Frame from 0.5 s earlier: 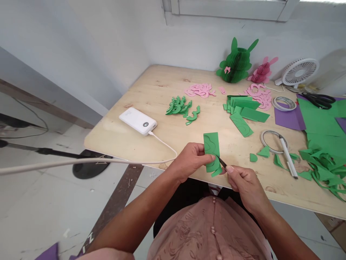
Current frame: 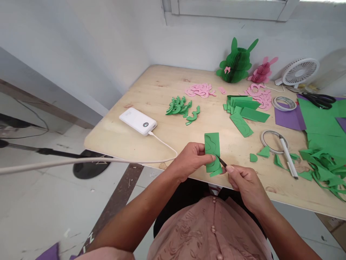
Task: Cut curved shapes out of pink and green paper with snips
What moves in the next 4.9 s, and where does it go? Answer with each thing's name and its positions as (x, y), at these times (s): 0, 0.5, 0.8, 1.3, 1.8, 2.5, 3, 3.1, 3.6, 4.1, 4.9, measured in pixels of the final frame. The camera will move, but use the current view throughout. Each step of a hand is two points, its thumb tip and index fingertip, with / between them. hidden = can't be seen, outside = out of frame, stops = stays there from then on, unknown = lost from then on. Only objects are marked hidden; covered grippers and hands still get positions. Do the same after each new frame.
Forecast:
left hand: (219, 160)/(222, 160) (221, 161)/(223, 160) (219, 161)/(222, 163) (219, 161)/(220, 162) (218, 159)/(216, 161) (218, 160)/(215, 162) stops
right hand: (226, 166)/(233, 183) (227, 167)/(238, 183) (227, 166)/(236, 183) (226, 167)/(223, 180) (226, 167)/(220, 178) stops

